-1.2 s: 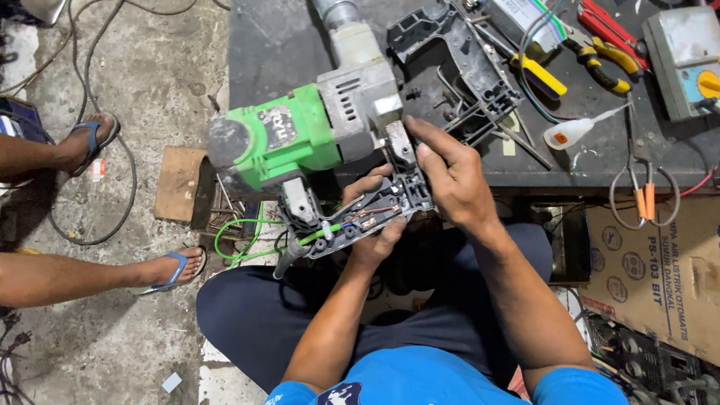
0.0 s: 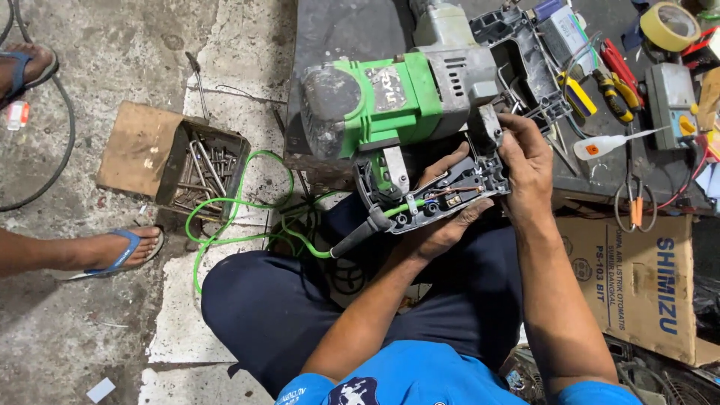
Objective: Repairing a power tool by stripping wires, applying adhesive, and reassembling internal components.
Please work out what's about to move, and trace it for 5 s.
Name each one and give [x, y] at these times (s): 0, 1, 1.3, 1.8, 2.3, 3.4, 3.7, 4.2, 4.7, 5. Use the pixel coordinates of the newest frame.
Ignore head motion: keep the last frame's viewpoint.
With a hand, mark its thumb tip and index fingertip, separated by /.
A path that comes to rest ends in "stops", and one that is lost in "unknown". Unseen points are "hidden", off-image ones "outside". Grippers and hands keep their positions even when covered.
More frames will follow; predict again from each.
green and grey power hammer: [428, 107] [418, 107] [426, 103] [421, 115] [415, 128] [382, 145] [382, 142] [393, 134] [395, 136] [401, 132]
left hand: [488, 201]/[455, 153] [510, 206]/[472, 172] [498, 202]/[457, 173] [486, 206]/[449, 179] [472, 206]/[457, 186] [384, 212]/[395, 208] [385, 213]/[398, 207] [444, 228]/[421, 188] [337, 295]/[367, 271] [312, 118]/[284, 95]
right hand: [503, 133]/[496, 113] [535, 146]/[522, 110] [554, 140]/[532, 104] [537, 150]/[524, 112] [513, 190]/[513, 141] [481, 192]/[491, 161] [477, 208]/[489, 160] [468, 213]/[486, 167] [469, 197]/[433, 201] [479, 178]/[430, 175]

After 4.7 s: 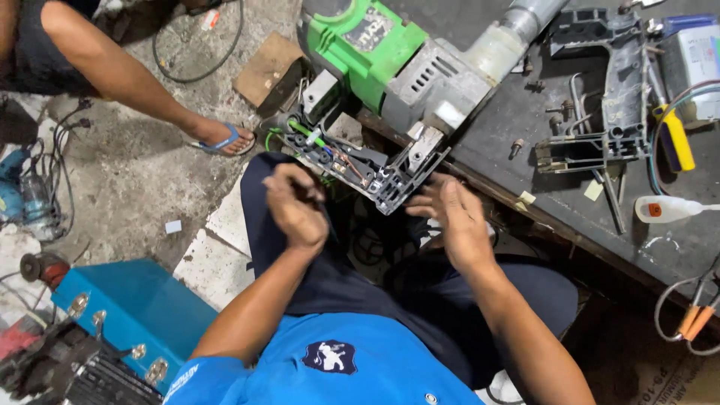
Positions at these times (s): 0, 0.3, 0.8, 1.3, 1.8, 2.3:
green and grey power hammer: [405, 90] [412, 87] [414, 86] [462, 117] [461, 102] [464, 91]
left hand: [260, 175]/[308, 183] outside outside [357, 43]/[372, 26] [358, 33]/[384, 17] [369, 36]/[393, 21]
right hand: [453, 179]/[426, 175] [454, 153]/[410, 133] [451, 152]/[425, 134] [522, 182]/[474, 170] [565, 177]/[507, 149] [608, 157]/[548, 116]

